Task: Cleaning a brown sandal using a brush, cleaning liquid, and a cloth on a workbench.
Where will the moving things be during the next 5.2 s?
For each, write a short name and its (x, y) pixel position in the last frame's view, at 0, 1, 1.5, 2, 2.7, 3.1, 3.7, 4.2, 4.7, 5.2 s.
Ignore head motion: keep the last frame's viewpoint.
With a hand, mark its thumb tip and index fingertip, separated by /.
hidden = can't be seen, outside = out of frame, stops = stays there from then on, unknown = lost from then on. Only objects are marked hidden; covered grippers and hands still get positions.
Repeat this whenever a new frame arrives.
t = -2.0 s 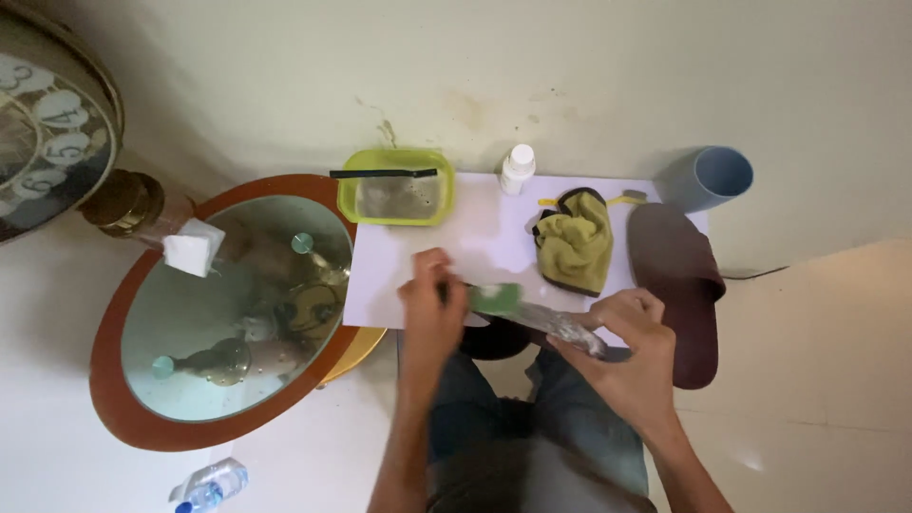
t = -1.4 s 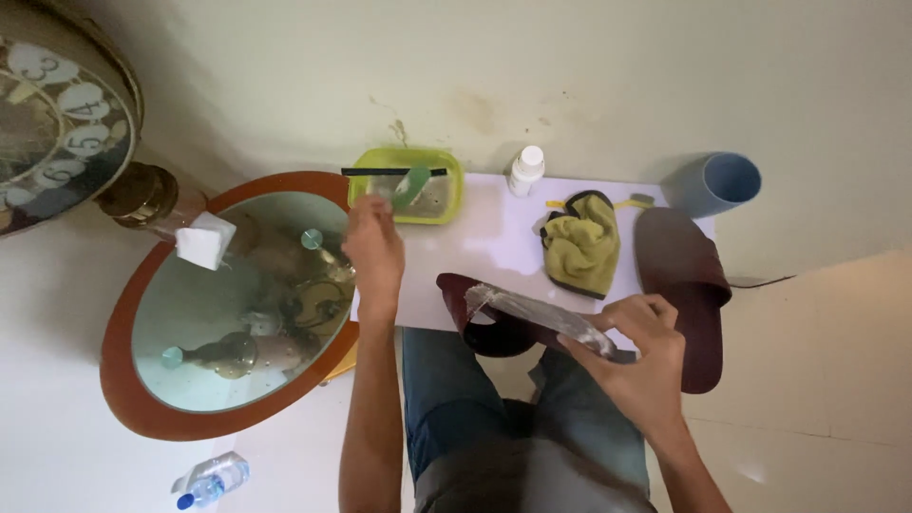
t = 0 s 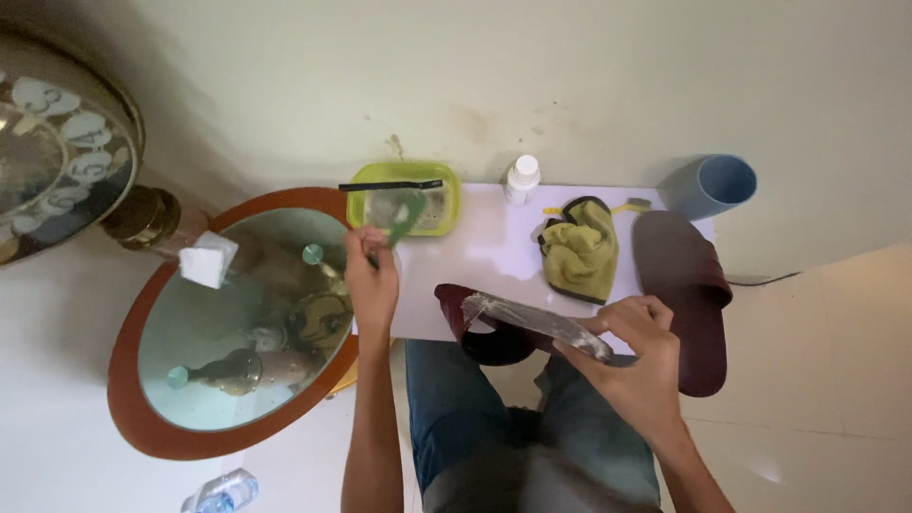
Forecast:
green scrub brush: (400, 222) (542, 330) (486, 305) (495, 304) (441, 274) (498, 290) (449, 263) (467, 243) (498, 286) (506, 303)
brown slide sandal: (524, 325) (522, 343) (527, 324) (531, 328) (504, 302) (478, 266) (511, 271) (505, 280) (523, 295) (549, 307)
left hand: (380, 241)/(381, 240) (499, 314)/(496, 306) (456, 305)/(448, 306) (460, 295)/(454, 287) (400, 254)/(389, 242) (441, 267)/(446, 258) (467, 289)/(486, 264) (439, 251)/(450, 286) (469, 278)/(450, 269) (479, 295)/(467, 290)
right hand: (559, 344)/(583, 336) (557, 341)/(580, 338) (565, 339)/(585, 335) (560, 334)/(569, 320) (504, 289)/(509, 264) (487, 258)/(504, 252) (501, 280)/(517, 201) (523, 309)/(529, 274) (523, 313)/(547, 286) (564, 337)/(598, 323)

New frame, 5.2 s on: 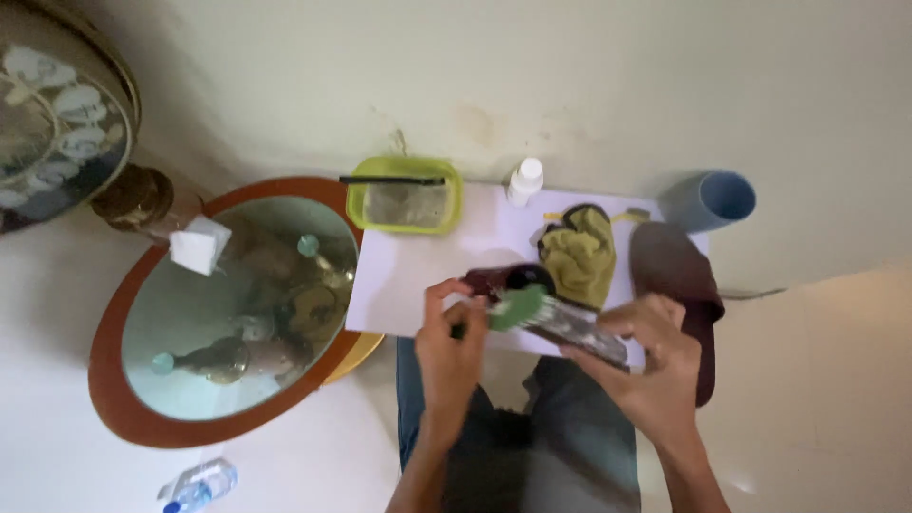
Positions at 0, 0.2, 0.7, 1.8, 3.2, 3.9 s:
green scrub brush: (506, 311) (500, 304) (493, 309) (467, 285) (425, 204) (408, 197)
brown slide sandal: (550, 318) (554, 324) (560, 338) (569, 342) stops
left hand: (480, 302)/(468, 296) (473, 301)/(461, 296) (466, 316)/(456, 302) (442, 293)/(436, 287) (406, 208)/(407, 211) (397, 208)/(386, 183)
right hand: (564, 348)/(598, 335) (573, 357)/(602, 346) (596, 387)/(625, 382) (621, 409)/(645, 405) stops

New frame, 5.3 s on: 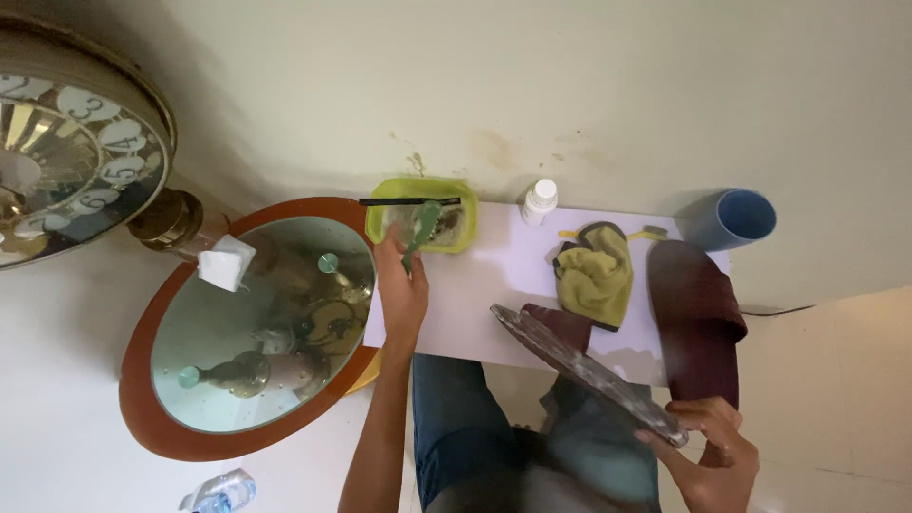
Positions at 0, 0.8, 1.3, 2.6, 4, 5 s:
green scrub brush: (422, 229) (519, 337) (491, 316) (532, 371) (513, 271) (501, 285)
brown slide sandal: (583, 368) (588, 372) (587, 374) (567, 360) (572, 329) (576, 353)
left hand: (413, 252)/(398, 224) (509, 356)/(507, 333) (482, 337)/(481, 347) (516, 393)/(510, 402) (567, 339)/(505, 262) (494, 302)/(491, 294)
right hand: (635, 435)/(659, 424) (645, 443)/(664, 441) (643, 448)/(660, 443) (576, 396)/(588, 404) (609, 352)/(616, 323) (637, 438)/(649, 412)

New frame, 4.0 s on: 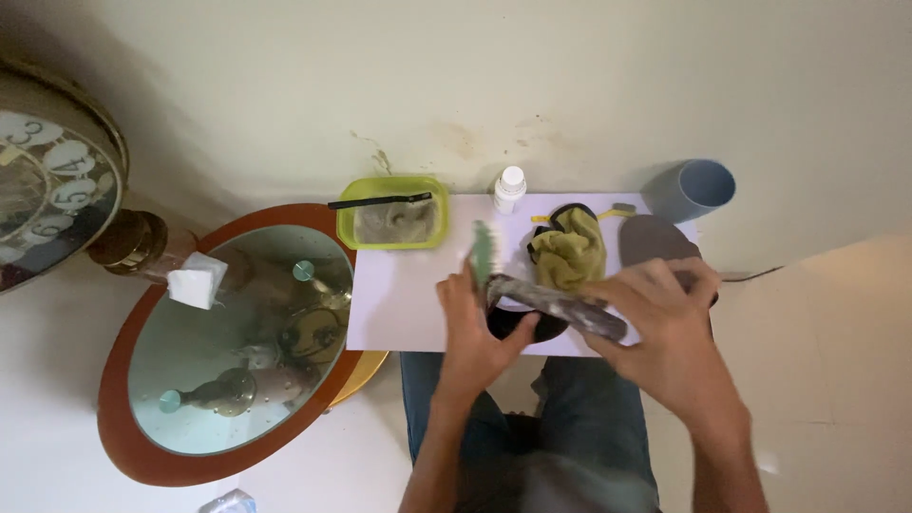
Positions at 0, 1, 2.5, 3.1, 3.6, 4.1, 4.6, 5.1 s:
green scrub brush: (482, 256) (475, 273) (481, 261) (478, 256) (460, 262) (417, 247) (397, 259) (370, 267)
brown slide sandal: (544, 308) (555, 333) (559, 326) (558, 320) (556, 312) (498, 296) (454, 280) (445, 272)
yellow-green cloth: (567, 249) (567, 249) (567, 249) (567, 249) (567, 249) (567, 249) (569, 249) (558, 270)
left hand: (540, 318)/(474, 249) (469, 290)/(466, 283) (476, 281)/(474, 274) (468, 268)/(473, 265) (464, 280)/(483, 288) (429, 270)/(450, 265) (399, 276)/(422, 259) (387, 281)/(408, 258)
right hand: (581, 326)/(585, 297) (620, 408)/(629, 381) (624, 405)/(632, 377) (619, 399)/(631, 376) (604, 383)/(617, 376) (541, 358)/(560, 334) (573, 293)/(577, 290) (533, 310)/(546, 317)

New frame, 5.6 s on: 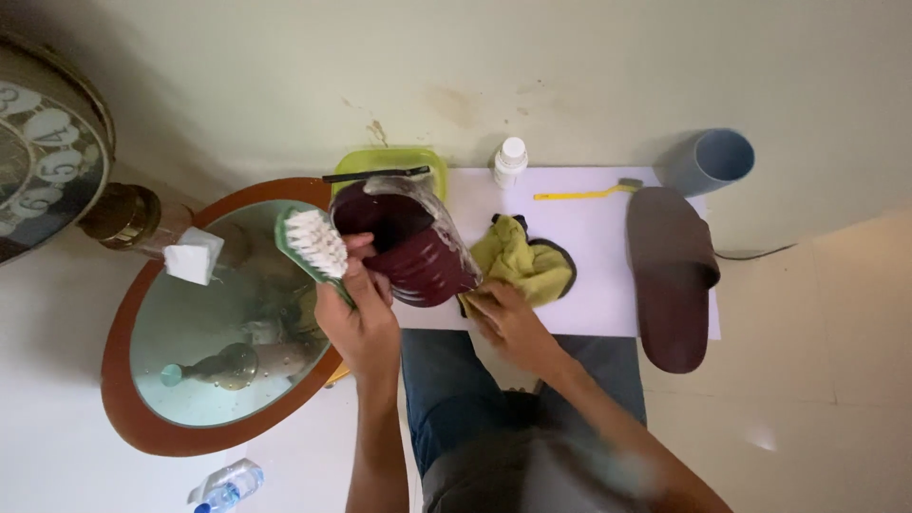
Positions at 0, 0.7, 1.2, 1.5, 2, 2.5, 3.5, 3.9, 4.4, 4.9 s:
green scrub brush: (315, 249) (447, 262) (462, 272) (437, 248) (424, 252) (445, 241) (418, 242) (423, 240) (453, 253) (430, 242)
brown slide sandal: (408, 242) (492, 263) (502, 279) (497, 283) (488, 289) (491, 289) (483, 286) (478, 291) (478, 294) (482, 284)
yellow-green cloth: (517, 264) (541, 265) (537, 249) stops
left hand: (344, 261)/(371, 243) (445, 274)/(468, 257) (451, 283)/(468, 264) (399, 255)/(426, 271) (403, 239)/(407, 247) (424, 218)/(428, 227) (384, 220)/(355, 214) (392, 226)/(363, 210) (418, 229)/(409, 224) (409, 233)/(410, 229)
right hand: (475, 311)/(462, 293) (536, 275)/(535, 258) (519, 260)/(529, 223) (523, 265)/(527, 240) (511, 269)/(515, 250) (519, 263)/(523, 240) (499, 262)/(509, 236) (494, 266)/(503, 248) (498, 262)/(506, 242) (510, 266)/(513, 241)

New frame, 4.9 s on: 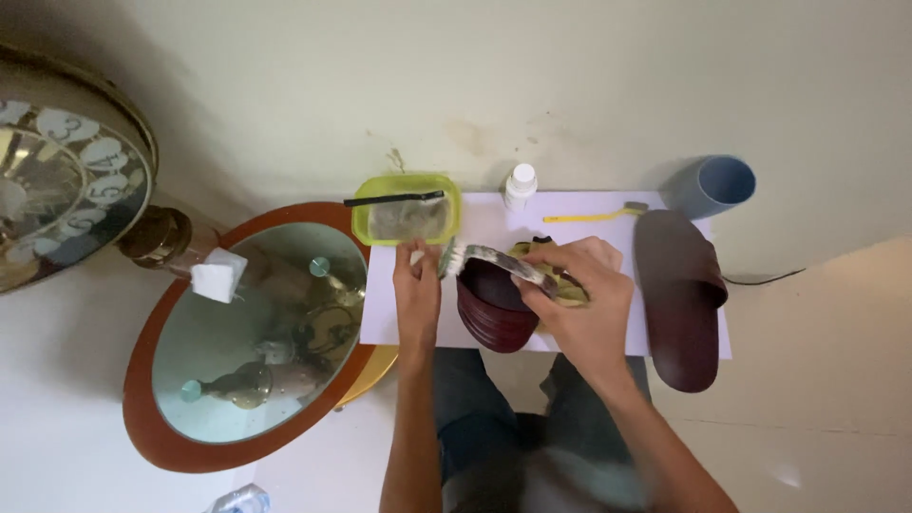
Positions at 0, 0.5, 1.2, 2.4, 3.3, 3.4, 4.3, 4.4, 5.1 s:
green scrub brush: (447, 259) (453, 249) (483, 230) (541, 284) (453, 247) (469, 250) (453, 273) (448, 266) (490, 224)
brown slide sandal: (499, 296) (501, 292) (523, 275) (512, 308) (502, 287) (499, 287) (510, 271) (508, 278) (514, 264)
left hand: (428, 250)/(429, 247) (427, 244)/(431, 232) (448, 211)/(429, 197) (500, 246)/(488, 241) (428, 256)/(428, 248) (436, 246)/(438, 233) (430, 266)/(443, 259) (434, 264)/(445, 250) (458, 211)/(467, 201)
right hand: (525, 279)/(528, 256) (526, 271)/(533, 245) (541, 256)/(550, 233) (518, 262)/(523, 256) (528, 270)/(536, 255) (526, 270)/(532, 254) (540, 250)/(519, 239) (538, 255)/(516, 243) (568, 262)/(549, 247)

